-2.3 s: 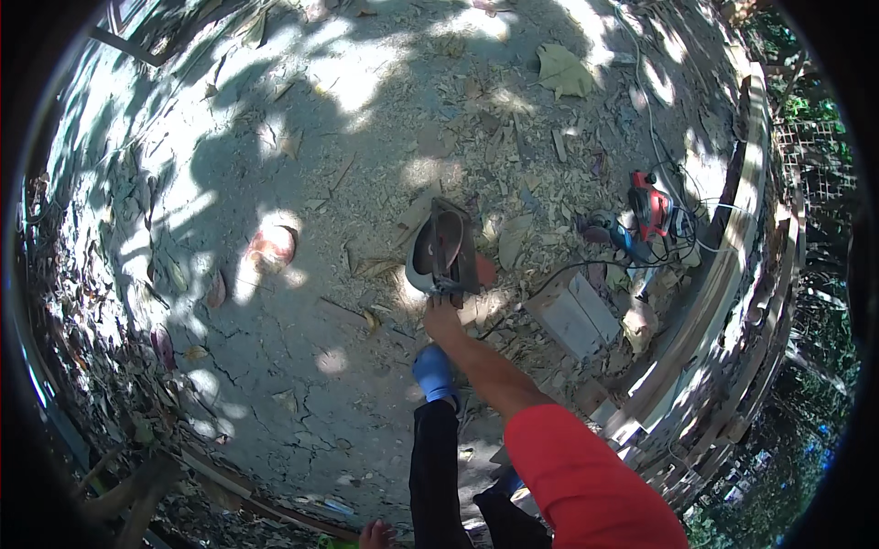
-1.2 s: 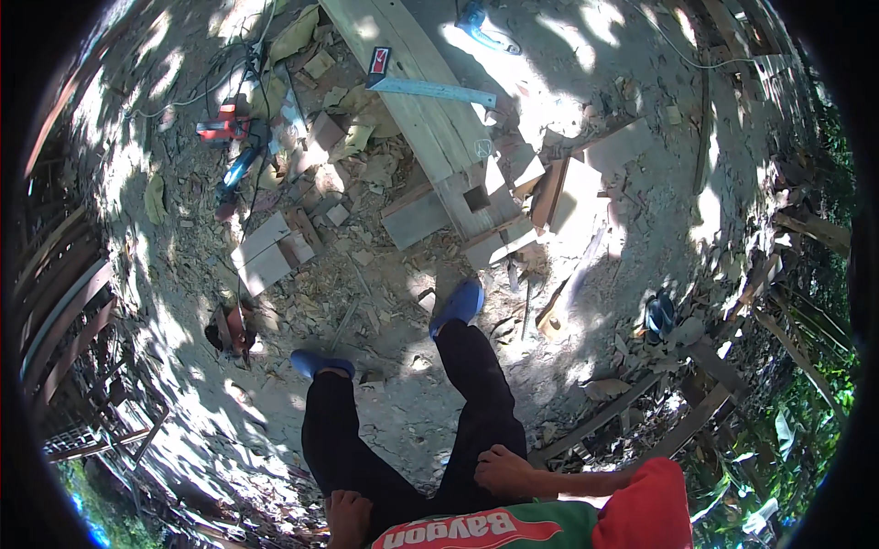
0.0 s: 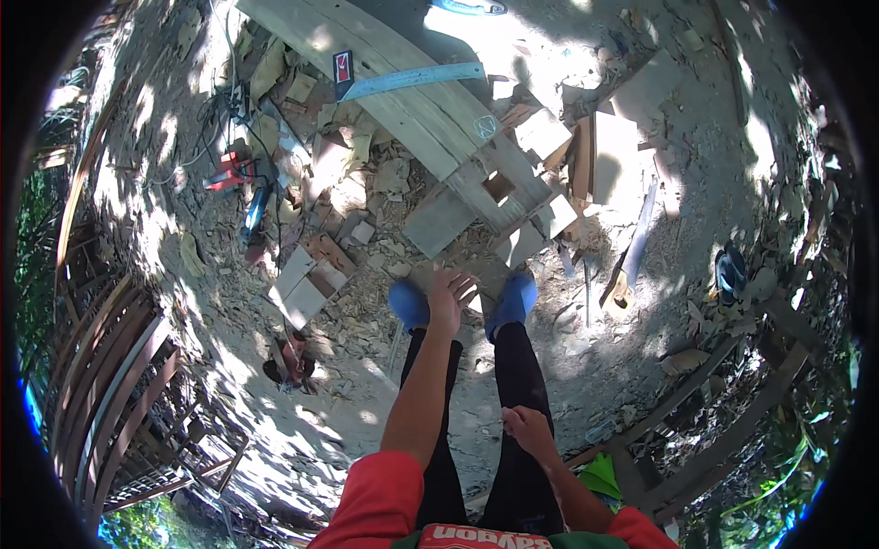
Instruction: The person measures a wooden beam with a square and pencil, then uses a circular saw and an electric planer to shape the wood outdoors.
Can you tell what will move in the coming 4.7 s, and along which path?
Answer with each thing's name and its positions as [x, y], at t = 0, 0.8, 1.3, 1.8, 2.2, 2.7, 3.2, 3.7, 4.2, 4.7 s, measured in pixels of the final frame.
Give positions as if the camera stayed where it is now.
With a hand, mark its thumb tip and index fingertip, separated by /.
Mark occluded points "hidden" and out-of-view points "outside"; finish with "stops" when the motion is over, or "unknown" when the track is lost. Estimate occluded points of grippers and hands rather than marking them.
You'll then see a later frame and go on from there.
steel try square with red-labelled handle: [394, 81] [394, 81] [394, 81] [394, 81] [394, 81] [394, 81] [394, 81] [394, 81] [419, 103] [408, 155]
left hand: [435, 266]/[460, 269] [495, 265]/[517, 264] [473, 247]/[497, 255] [459, 359]/[464, 371] [473, 348]/[476, 354] [476, 229]/[486, 239] [453, 253]/[437, 258] [429, 86]/[395, 65] [443, 103]/[414, 94] [434, 133]/[403, 139]
right hand: [507, 410]/[506, 420] [531, 412]/[529, 421] [556, 403]/[554, 412] [577, 478]/[590, 471] [605, 477]/[612, 472] [533, 305]/[542, 300] [531, 284]/[533, 285] [539, 303]/[541, 302] [534, 298]/[537, 299] [520, 304]/[523, 301]

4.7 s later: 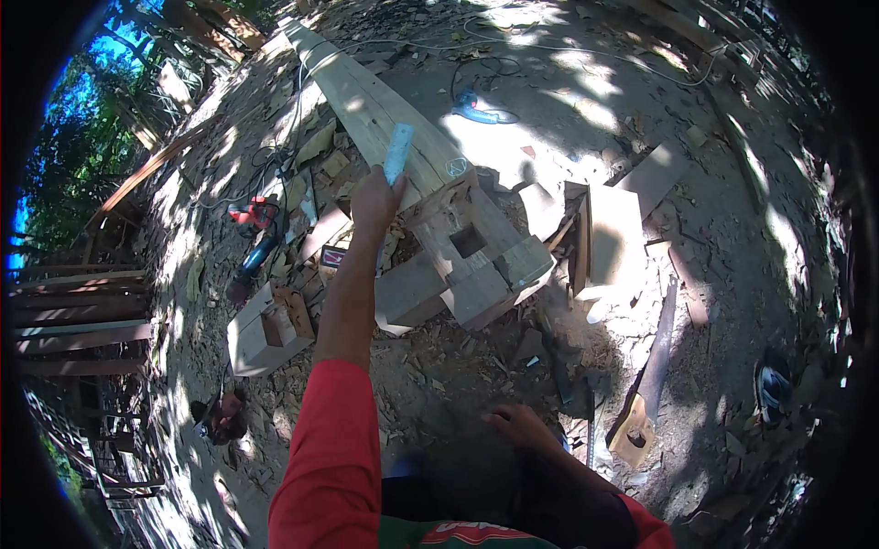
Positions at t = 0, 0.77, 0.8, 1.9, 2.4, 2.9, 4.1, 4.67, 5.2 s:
steel try square with red-labelled handle: [378, 189] [460, 435] [462, 432] [439, 398] [450, 346] [451, 333] [451, 324] [454, 325] [465, 335]
left hand: [408, 176]/[382, 183] [458, 392]/[463, 392] [468, 390]/[474, 391] [446, 405]/[434, 391] [452, 359]/[433, 357] [451, 351]/[435, 349] [450, 340]/[429, 344] stops
right hand: [488, 418]/[495, 421] [477, 447]/[464, 419] [483, 440]/[472, 413] [505, 383]/[495, 373] [495, 346]/[493, 341] [469, 337]/[465, 329] [474, 333]/[470, 331] [472, 334]/[468, 329] [520, 335]/[517, 326]

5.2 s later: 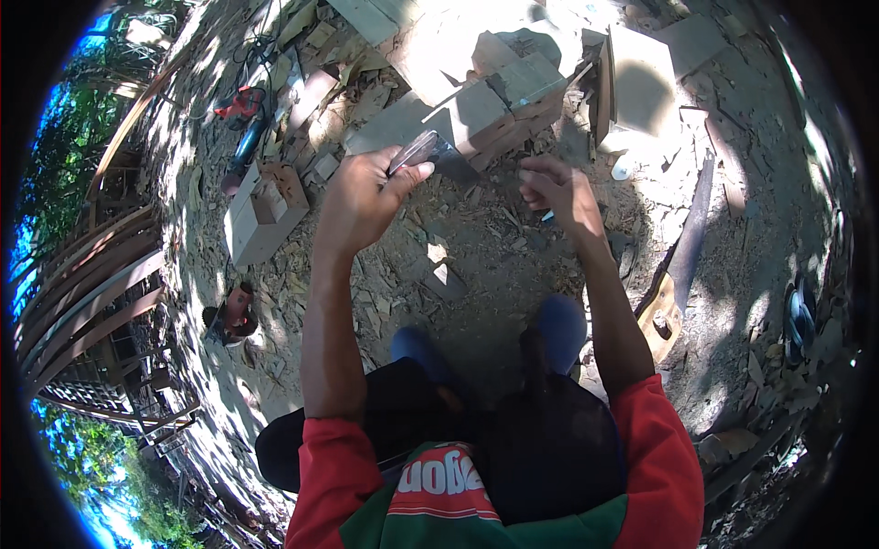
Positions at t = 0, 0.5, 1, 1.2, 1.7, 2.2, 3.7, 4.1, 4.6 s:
black marking pen: hidden hidden hidden [655, 290] [534, 222] [504, 195] [536, 209] stops
left hand: [428, 169]/[413, 178] [424, 175]/[409, 185] [431, 170]/[416, 178] [415, 175]/[398, 189] [425, 167]/[410, 180] [426, 169]/[410, 179] [419, 179]/[404, 189] [433, 173]/[410, 184] [430, 165]/[408, 181]

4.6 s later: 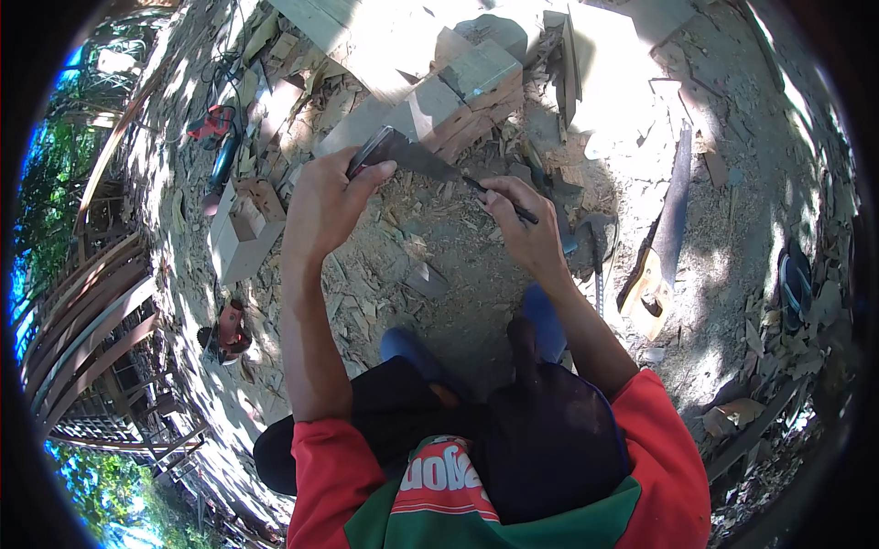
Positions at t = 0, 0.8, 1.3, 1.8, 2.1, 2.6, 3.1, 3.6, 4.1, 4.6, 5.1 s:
steel try square with red-labelled handle: [409, 152] [405, 158] [405, 145] [399, 160] [402, 157] [399, 159] [400, 158] [397, 159] [401, 177] [259, 9] [250, 57]
black marking pen: [500, 200] [485, 202] [486, 189] [486, 191] [489, 186] [477, 184] [474, 182] [465, 182] [525, 145] [551, 65] [354, 72]
left hand: [386, 168]/[367, 186] [381, 174]/[364, 187] [383, 166]/[371, 181] [380, 178]/[366, 187] [383, 174]/[369, 179] [379, 177]/[368, 177] [380, 176]/[368, 174] [376, 177]/[367, 176] [378, 195]/[371, 190] [183, 50]/[191, 79] [177, 95]/[191, 78]
right hand: [495, 197]/[489, 187] [482, 191]/[475, 189] [472, 184]/[462, 174] [485, 187]/[471, 175] [484, 184]/[472, 173] [467, 181]/[457, 168] [465, 181]/[457, 167] [450, 180]/[443, 164] [513, 136]/[497, 118] [536, 97]/[546, 35] [326, 110]/[328, 73]

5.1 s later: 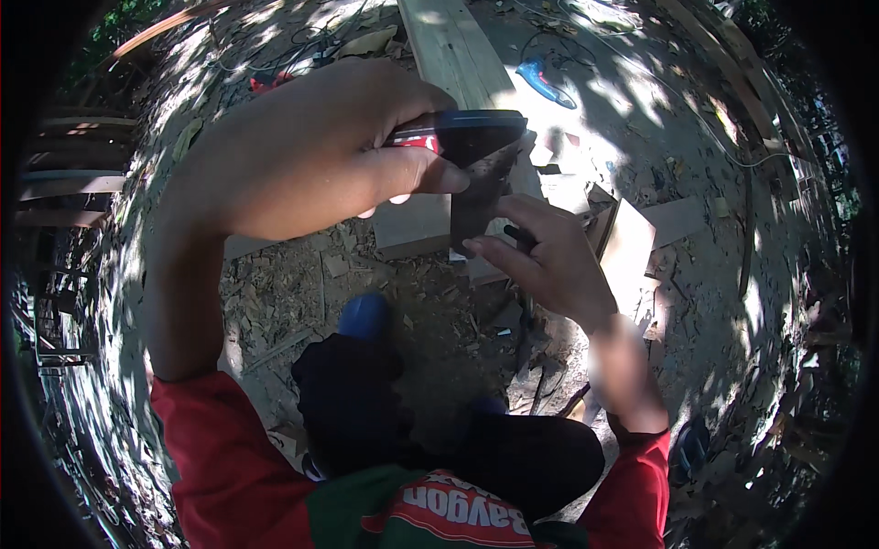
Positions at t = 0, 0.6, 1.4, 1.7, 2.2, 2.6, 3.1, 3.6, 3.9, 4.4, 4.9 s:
steel try square with red-labelled handle: [481, 172] [471, 227] [481, 289] [471, 285] [463, 277] [467, 277] [472, 285] [471, 284] [470, 282] stops
black marking pen: [519, 236] hidden hidden hidden hidden [507, 216] [510, 224] [513, 224] [505, 219] stops
left hand: [452, 177]/[437, 143] [415, 228]/[418, 249] [457, 294]/[473, 283] [453, 282]/[478, 280] [451, 283]/[476, 276] [463, 287]/[474, 271] [466, 303]/[478, 287] [463, 302]/[477, 291] [464, 301]/[477, 288] [465, 299]/[478, 285] [469, 289]/[480, 276]
right hand: [484, 248]/[495, 214] [477, 215]/[512, 203] [444, 274]/[488, 250] [444, 281]/[479, 249] [472, 246]/[468, 240] [478, 223]/[472, 241] [490, 226]/[475, 249] [488, 230]/[474, 247] [480, 223]/[469, 244] [475, 238]/[468, 240] [468, 234]/[467, 247]

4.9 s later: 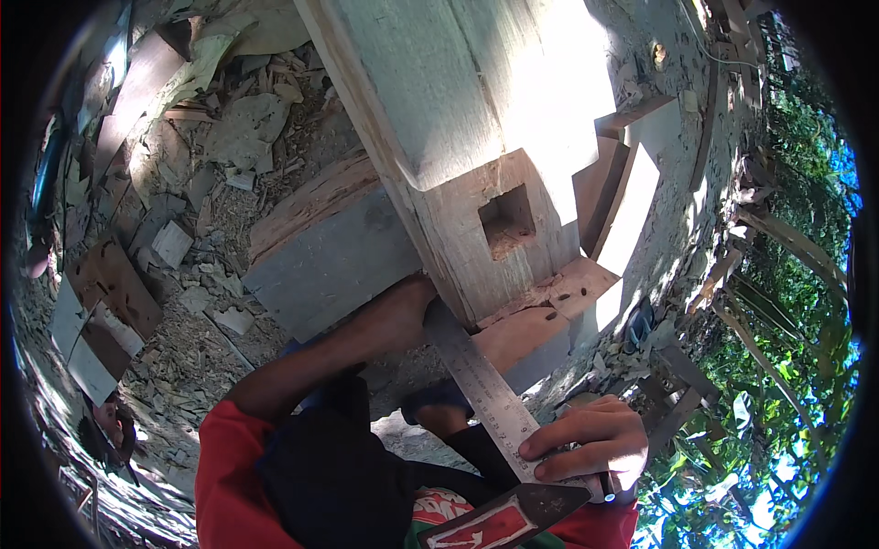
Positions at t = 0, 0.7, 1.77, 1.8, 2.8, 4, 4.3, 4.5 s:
steel try square with red-labelled handle: [494, 401] [507, 410] [508, 415] [508, 415] [489, 414] [440, 356] stops
black marking pen: [606, 484] [620, 367] [527, 320] [529, 320] [541, 419] [504, 399] stops
left hand: [453, 330]/[457, 292] [457, 335]/[463, 293] [461, 334]/[470, 295] [460, 334]/[468, 294] [426, 330]/[429, 297] [461, 385]/[456, 383] [439, 379]/[440, 379] [443, 378]/[443, 380]
right hand: [555, 493]/[539, 476] [658, 356]/[597, 342] [502, 329]/[507, 328] [505, 330]/[510, 328] [521, 447]/[511, 453] [499, 416]/[486, 404] stops

